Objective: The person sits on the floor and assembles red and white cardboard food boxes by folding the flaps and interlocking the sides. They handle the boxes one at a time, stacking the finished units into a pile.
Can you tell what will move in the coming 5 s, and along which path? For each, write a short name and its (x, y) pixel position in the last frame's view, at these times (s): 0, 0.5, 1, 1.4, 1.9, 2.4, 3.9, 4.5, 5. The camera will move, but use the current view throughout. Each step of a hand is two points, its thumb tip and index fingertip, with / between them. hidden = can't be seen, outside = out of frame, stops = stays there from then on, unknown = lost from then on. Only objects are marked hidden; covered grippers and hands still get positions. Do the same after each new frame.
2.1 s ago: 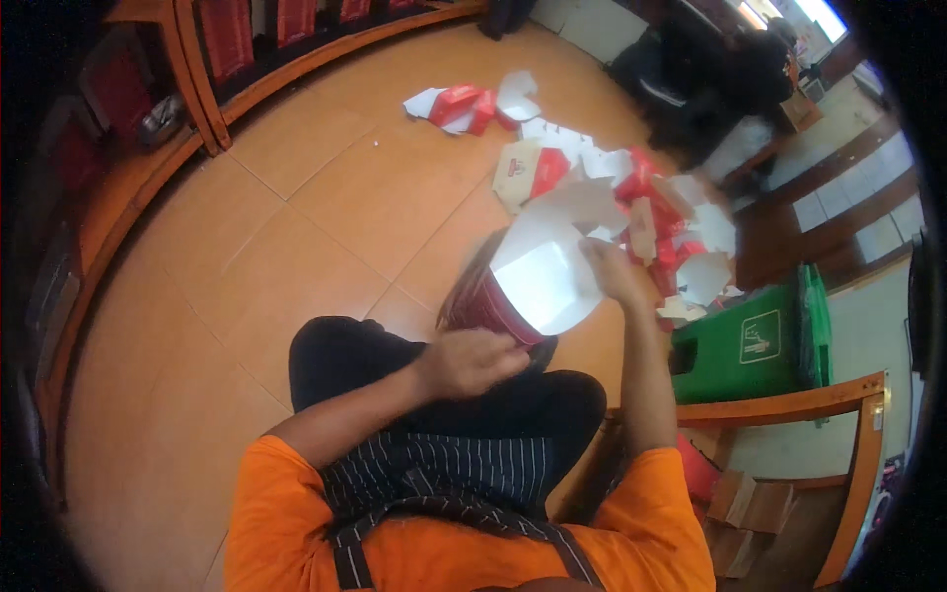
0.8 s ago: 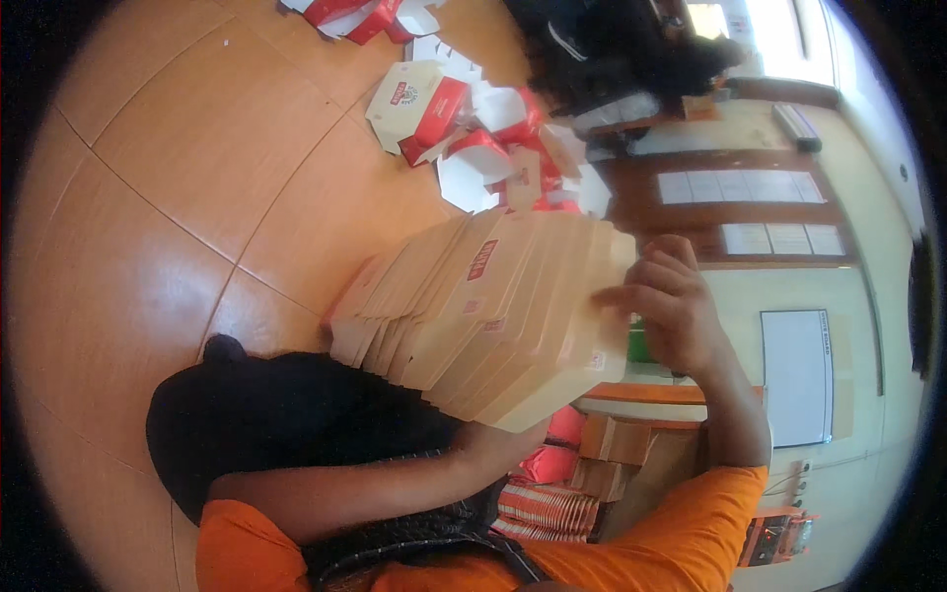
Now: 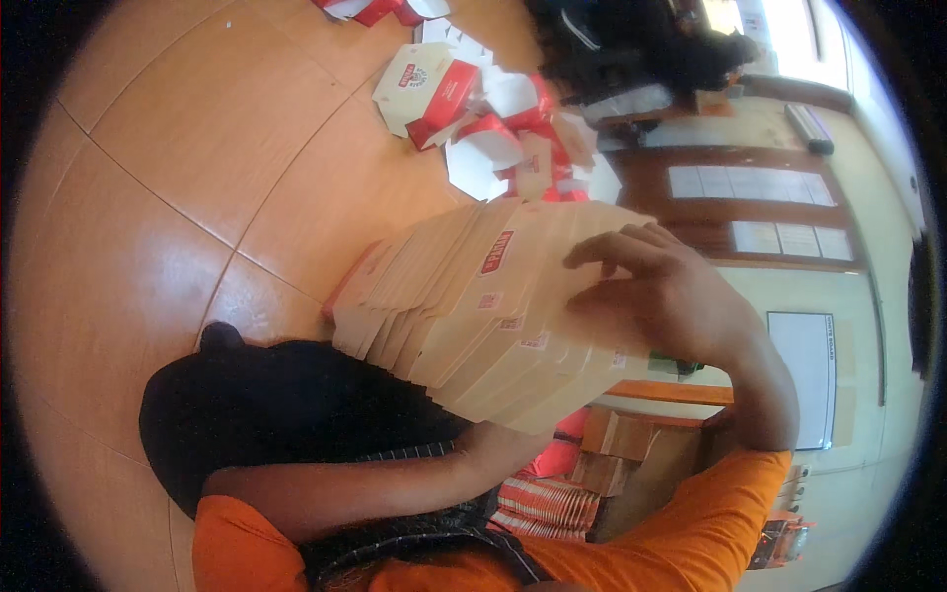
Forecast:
stack of nested red and white food boxes: (496, 308) (490, 308) (474, 312) (471, 317) (475, 315) (478, 315) (487, 316) (492, 318) (497, 317)
left hand: (544, 411)/(547, 400) (553, 408)/(555, 401) (558, 415)/(563, 403) (570, 421)/(577, 404) (571, 424)/(578, 402) (580, 431)/(579, 405) (582, 424)/(585, 411) (583, 435)/(587, 414) (593, 430)/(592, 427)
right hand: (618, 319)/(589, 301) (598, 313)/(566, 278) (573, 293)/(537, 257) (528, 282)/(503, 262) (506, 277)/(484, 262) (483, 261)/(467, 253) (455, 264)/(438, 258) (440, 270)/(439, 263) (439, 270)/(421, 265)

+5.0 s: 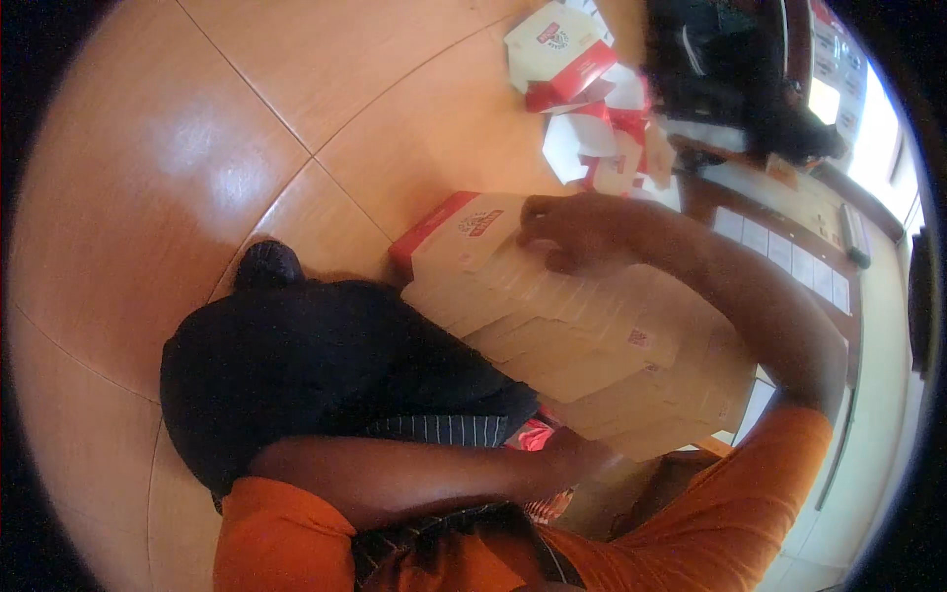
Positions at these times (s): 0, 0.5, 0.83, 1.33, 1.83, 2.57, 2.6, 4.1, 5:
stack of nested red and white food boxes: (577, 318) (571, 316) (547, 303) (588, 316) (576, 286) (563, 288) (560, 285) (642, 265) (642, 265)
red and white cardboard food box: (579, 142) (579, 142) (579, 142) (579, 142) (579, 142) (579, 142) (579, 142) (472, 331) (543, 247)
left hand: (617, 443)/(611, 438) (615, 457)/(610, 444) (592, 419)/(596, 405) (546, 447)/(570, 444) (416, 265)/(403, 220) (402, 245)/(381, 207) (397, 245)/(377, 207) outside/(578, 585) (635, 572)/(684, 546)
right hand: (553, 261)/(528, 244) (538, 256)/(516, 240) (555, 222)/(523, 182) (671, 280)/(672, 261) (607, 281)/(604, 251) (526, 142)/(538, 135) (524, 150)/(535, 143) (624, 553)/(659, 549) (670, 390)/(680, 363)

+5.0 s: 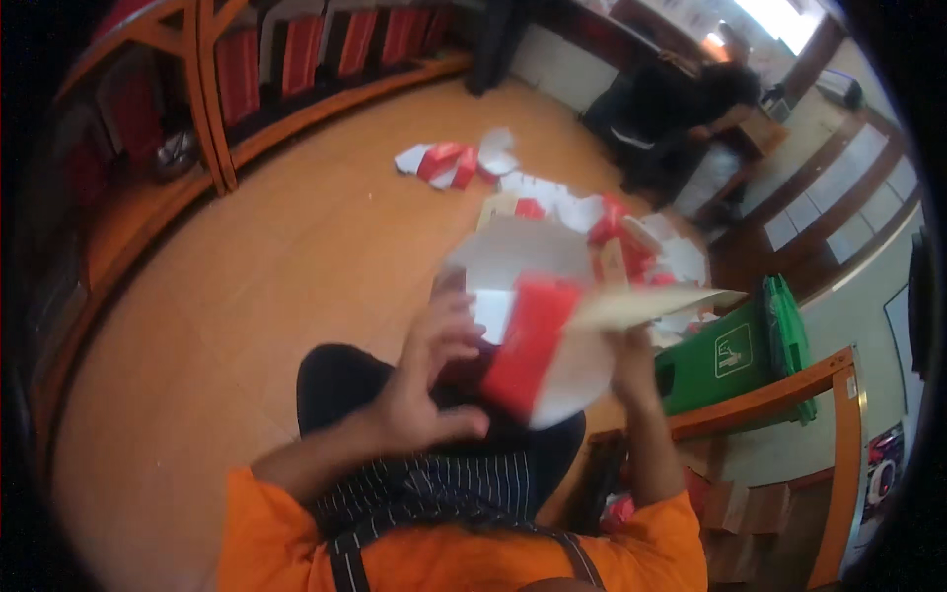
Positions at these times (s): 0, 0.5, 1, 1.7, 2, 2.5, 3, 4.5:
stack of nested red and white food boxes: (496, 281) (489, 349) (488, 350) (478, 347) (499, 338) (503, 337) (511, 325) (489, 308)
red and white cardboard food box: (562, 343) (537, 271) (540, 300) (533, 299) (535, 297) (523, 297) (526, 293) (479, 279)
left hand: (481, 389)/(481, 328) (470, 336)/(473, 324) (473, 344)/(469, 334) (457, 314)/(463, 306) (453, 320)/(463, 313) (469, 345)/(462, 335) (470, 343)/(462, 336) (449, 300)/(444, 279)
right hand: (603, 332)/(606, 311) (560, 284)/(569, 259) (568, 291)/(577, 274) (483, 278)/(497, 290) (484, 280)/(494, 286) (479, 293)/(481, 292) (481, 296)/(481, 291) (558, 297)/(539, 300)

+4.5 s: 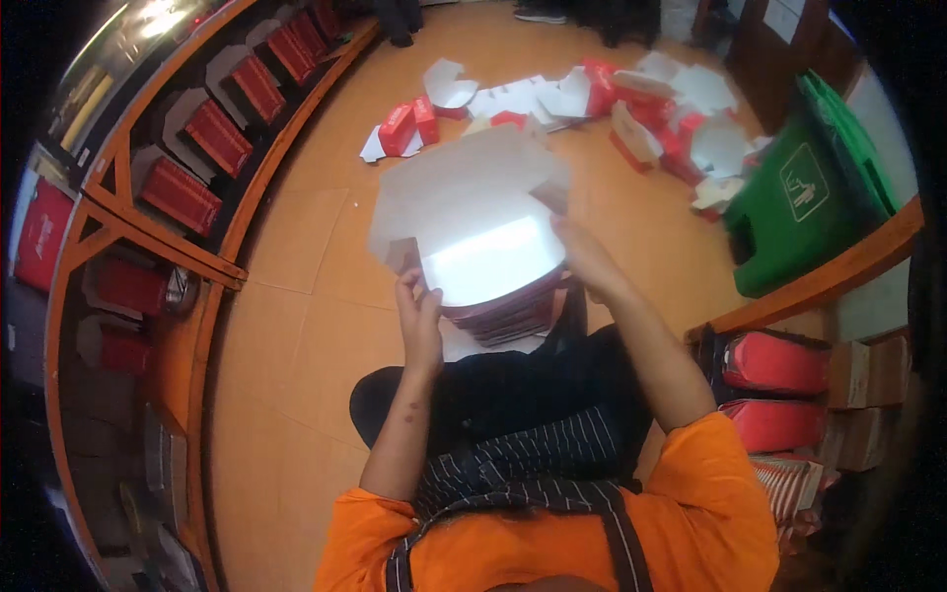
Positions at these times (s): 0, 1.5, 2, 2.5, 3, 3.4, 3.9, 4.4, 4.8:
stack of nested red and white food boxes: (485, 274) (458, 247) (458, 247) (458, 247) (458, 247) (458, 247) (458, 247) (474, 281) (479, 271)
red and white cardboard food box: (496, 123) (519, 154) (550, 186) stops
red and white cardboard food box: hidden hidden (644, 139) (590, 215) (510, 391) (515, 410) (549, 253) (468, 184) (474, 203)
left hand: (434, 293)/(423, 272) (357, 362)/(338, 347) (348, 354)/(333, 344) (452, 360)/(404, 307) (450, 392)/(441, 361) (466, 422)/(461, 394) (401, 324)/(380, 280) (425, 297)/(421, 288) (432, 303)/(423, 294)
right hand: (555, 221)/(543, 230) (549, 169)/(556, 163) (667, 133)/(664, 126) (736, 246)/(751, 266) (608, 369)/(643, 333) (575, 374)/(540, 368) (557, 228)/(562, 220) (519, 187)/(520, 158) (517, 189)/(529, 163)

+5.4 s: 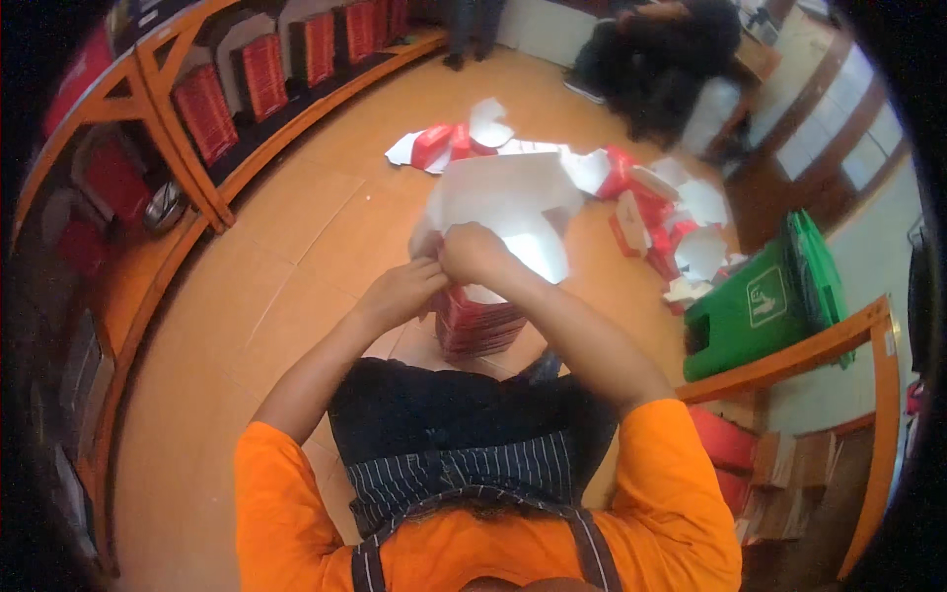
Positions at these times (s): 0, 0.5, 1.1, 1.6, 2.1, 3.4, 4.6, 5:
stack of nested red and white food boxes: (488, 281) (485, 262) (485, 262) (485, 262) (485, 262) (488, 302) (478, 305) (479, 309)
red and white cardboard food box: (562, 243) (562, 243) (546, 244) (552, 429) (485, 455) (492, 212) (504, 227) (504, 229)
red and white cardboard food box: (503, 225) (482, 240) hidden hidden hidden hidden hidden hidden
left hand: (430, 293)/(441, 282) (405, 318)/(410, 309) (389, 342)/(390, 335) (526, 412)/(526, 346) (449, 454)/(449, 434) (452, 302)/(449, 290) (455, 304)/(455, 294) (456, 305)/(456, 293)
right hand: (437, 257)/(455, 261) (595, 225)/(601, 225) (564, 247)/(561, 249) (588, 390)/(555, 397) (571, 462)/(533, 417) (544, 219)/(546, 210) (466, 287)/(481, 291) (464, 281)/(478, 283)

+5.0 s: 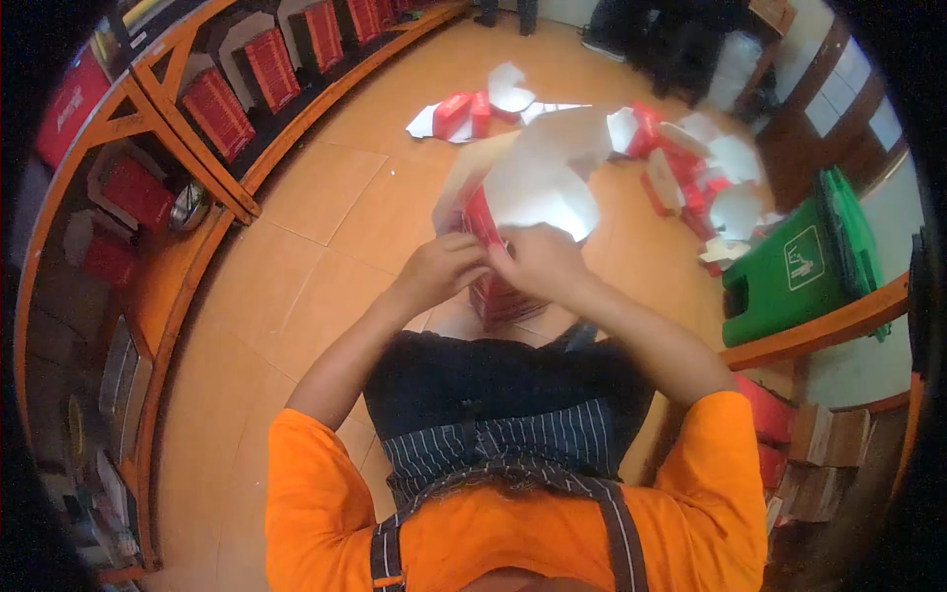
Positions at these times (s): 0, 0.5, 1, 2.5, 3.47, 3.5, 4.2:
stack of nested red and white food boxes: (511, 274) (515, 263) (519, 254) (541, 210) (515, 226) stops
red and white cardboard food box: (661, 182) (661, 182) (661, 182) (664, 184) (593, 311) (586, 316) (534, 403)
left hand: (485, 270)/(484, 258) (462, 242)/(470, 227) (464, 235)/(469, 222) (430, 286)/(406, 266) (578, 374)/(545, 322) (572, 373)/(538, 326) (498, 387)/(497, 367)
right hand: (492, 245)/(507, 246) (481, 202)/(494, 204) (483, 221)/(496, 231) (657, 203)/(665, 192) (612, 356)/(622, 357) (603, 362)/(613, 361) (585, 370)/(568, 345)

